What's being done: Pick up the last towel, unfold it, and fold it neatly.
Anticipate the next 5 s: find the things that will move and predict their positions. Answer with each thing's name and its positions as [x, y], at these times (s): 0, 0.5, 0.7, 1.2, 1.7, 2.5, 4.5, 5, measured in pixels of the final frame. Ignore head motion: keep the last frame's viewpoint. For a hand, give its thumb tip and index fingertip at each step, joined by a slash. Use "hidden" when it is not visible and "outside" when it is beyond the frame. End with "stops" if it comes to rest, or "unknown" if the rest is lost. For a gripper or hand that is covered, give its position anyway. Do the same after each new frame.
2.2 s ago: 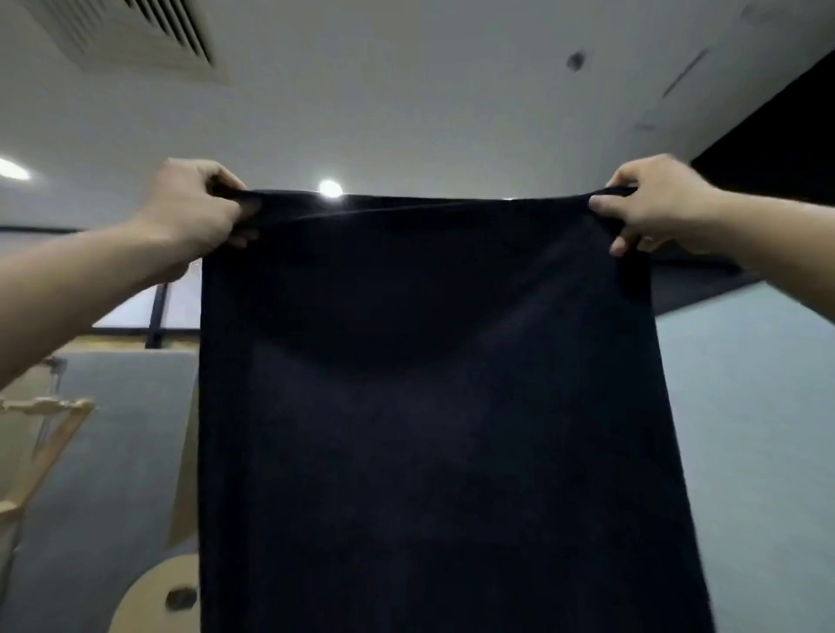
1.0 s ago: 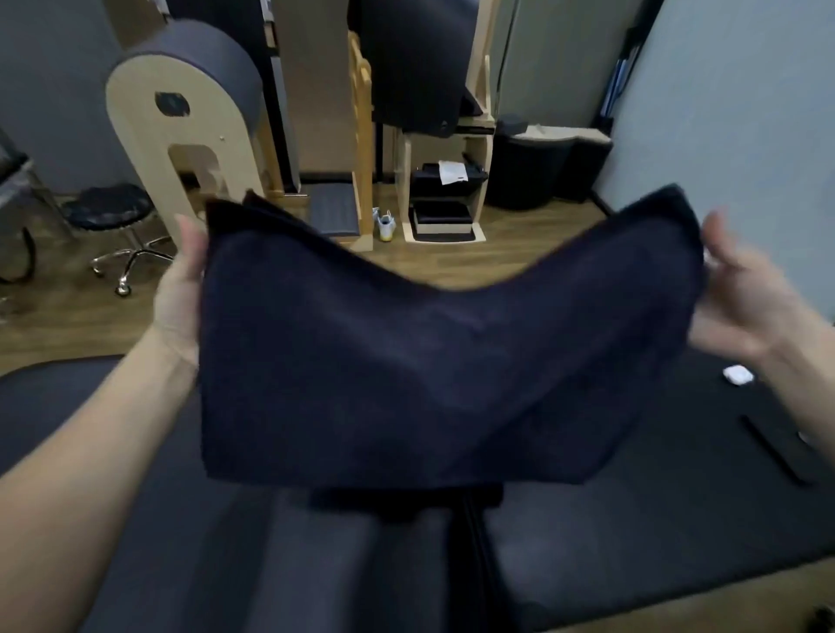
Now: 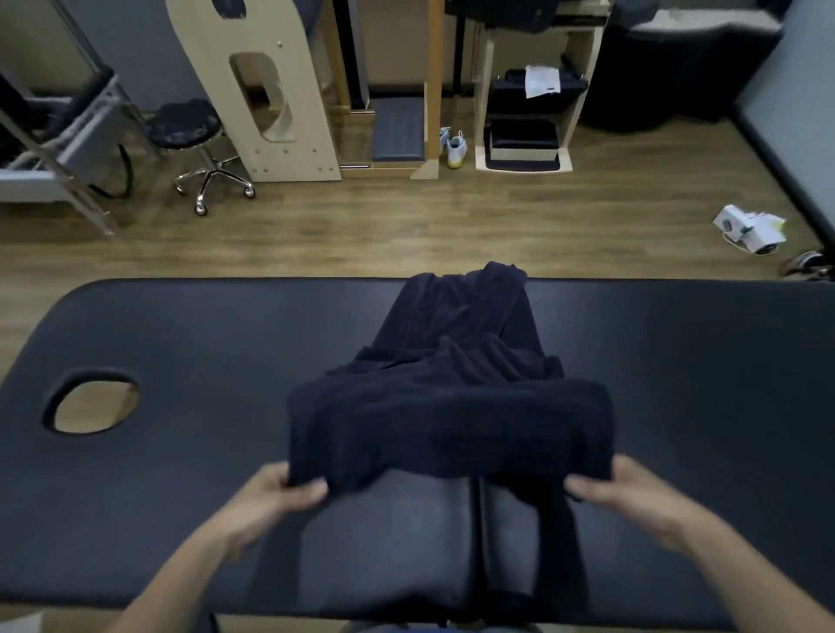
dark navy towel: [450, 385] [475, 304] [464, 394] [452, 375] [458, 243] outside hidden hidden
left hand: [322, 492]/[339, 477] [266, 233]/[279, 235] [358, 366]/[372, 357] [297, 319]/[330, 312] [273, 140]/[309, 150] unknown
right hand: [562, 479]/[554, 471] [769, 111]/[704, 156] [561, 374]/[553, 376] [656, 349]/[597, 347] [762, 169]/[686, 190] unknown

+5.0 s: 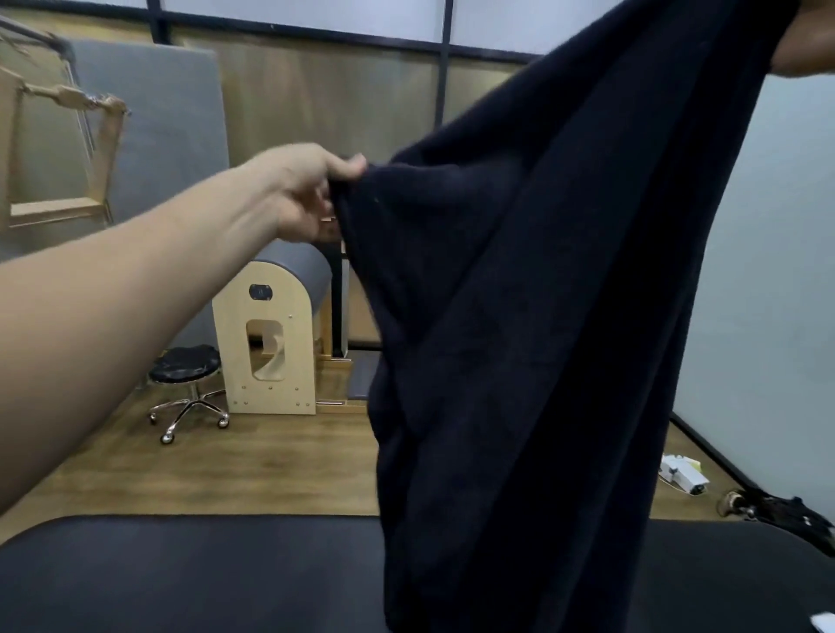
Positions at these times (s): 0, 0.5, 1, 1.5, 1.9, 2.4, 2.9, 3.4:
dark navy towel: hidden hidden hidden hidden hidden [440, 601] outside outside

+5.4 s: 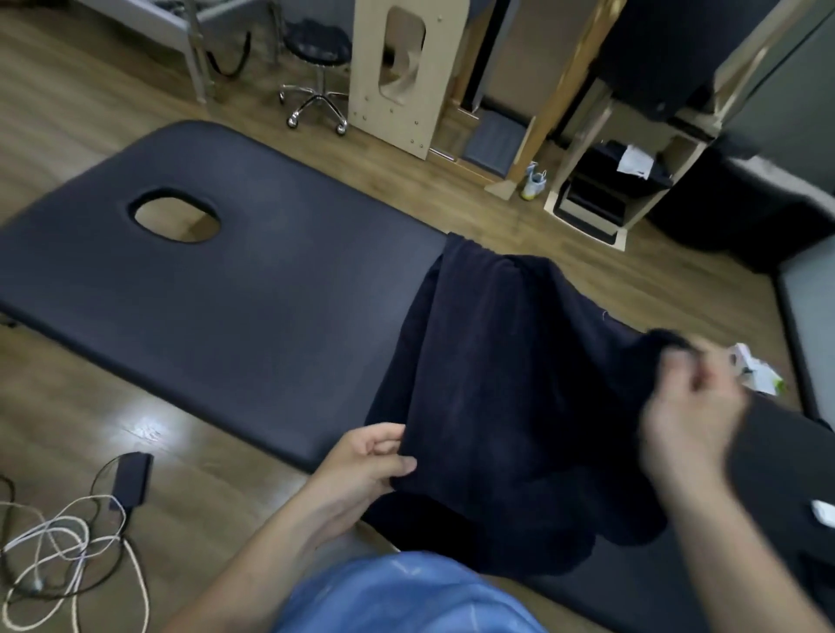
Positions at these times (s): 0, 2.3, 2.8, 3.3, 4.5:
dark navy towel: [515, 405] [589, 308] [520, 412] [571, 362] [505, 396]
left hand: [414, 470]/[428, 442] [468, 254]/[491, 240] [416, 391]/[428, 390] [456, 324]/[470, 324] [353, 494]/[335, 480]
right hand: [674, 360]/[664, 341] outside/[830, 360] [711, 474]/[684, 461] [791, 472]/[774, 441] [474, 448]/[466, 451]

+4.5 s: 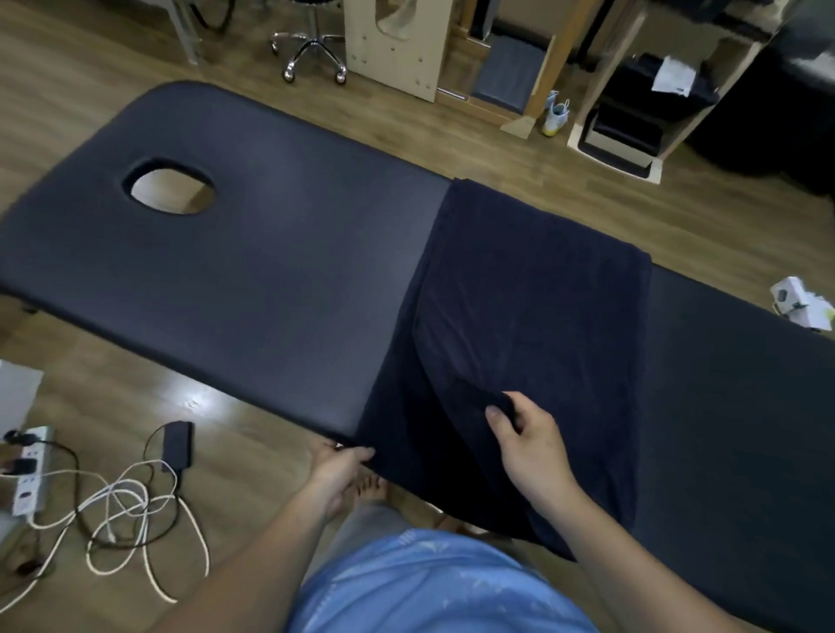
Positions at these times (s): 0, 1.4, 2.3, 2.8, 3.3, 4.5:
dark navy towel: [522, 352] [523, 336] [535, 330] [548, 306] [576, 294] [530, 281]
left hand: [372, 457]/[353, 444] [475, 377]/[476, 358] [505, 380]/[500, 375] [535, 318]/[547, 317] [485, 158]/[515, 141] [395, 217]/[381, 216]
right hand: [490, 408]/[481, 411] [492, 386]/[478, 368] [525, 383]/[507, 370] [538, 364]/[549, 331] [664, 398]/[654, 387] [548, 369]/[552, 347]

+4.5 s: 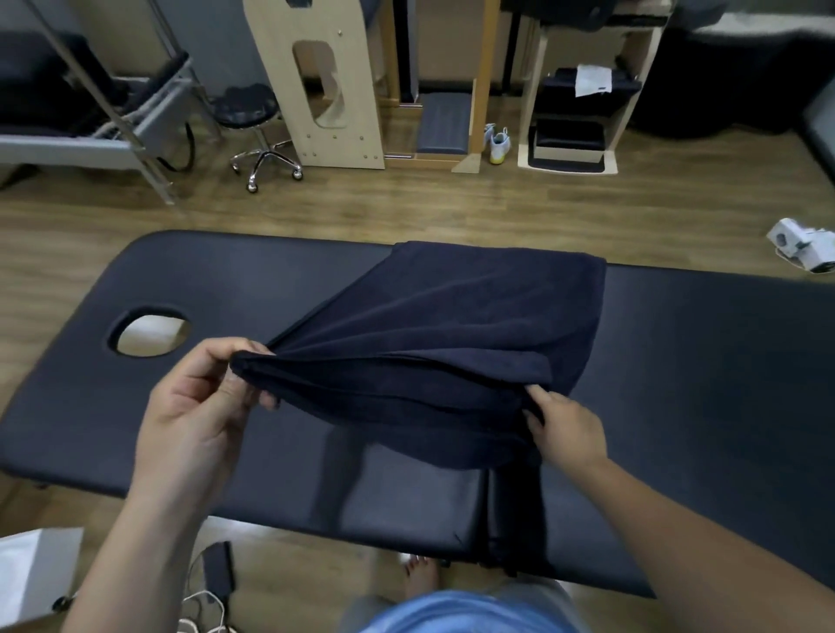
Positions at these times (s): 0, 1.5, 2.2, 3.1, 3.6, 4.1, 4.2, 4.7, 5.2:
dark navy towel: [457, 346] [469, 385] [507, 484] [519, 466] [513, 452] [494, 432] [495, 413] [493, 435] [504, 503]
left hand: [256, 369]/[261, 359] [273, 442]/[291, 463] [358, 583]/[362, 571] [345, 582]/[345, 554] [334, 575]/[350, 573] outside/[356, 630] [378, 609]/[373, 591] [402, 592]/[396, 570] [317, 581]/[344, 589]
right hand: [526, 411]/[524, 386] [654, 501]/[655, 489] outside [652, 627]/[650, 624] [670, 609]/[668, 609] outside outside [627, 624]/outside outside

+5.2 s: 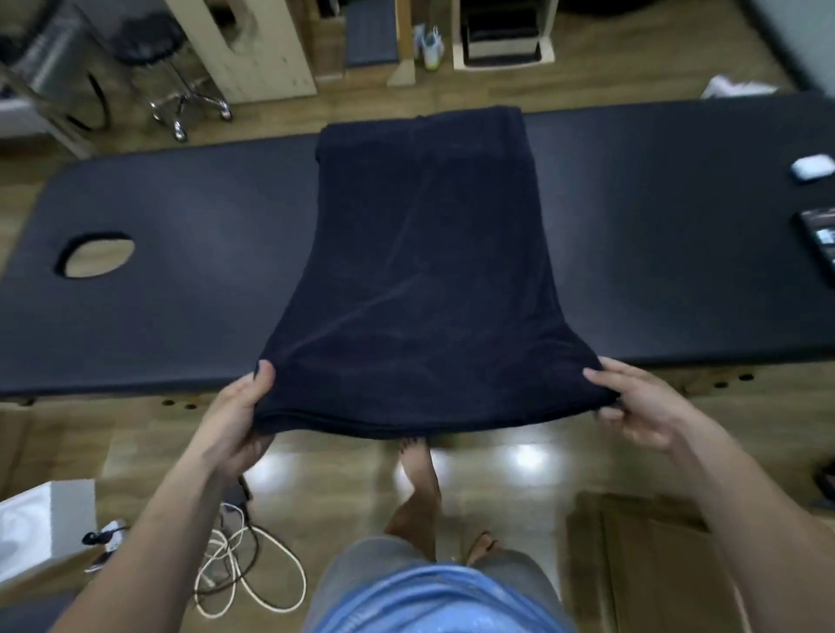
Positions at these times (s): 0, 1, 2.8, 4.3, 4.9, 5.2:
dark navy towel: [428, 281] [439, 327] hidden [475, 343] [469, 282] [455, 229]
left hand: [277, 364]/[302, 370] [316, 440]/[323, 445] unknown
right hand: [581, 375]/[570, 368] [619, 429]/[604, 428] unknown

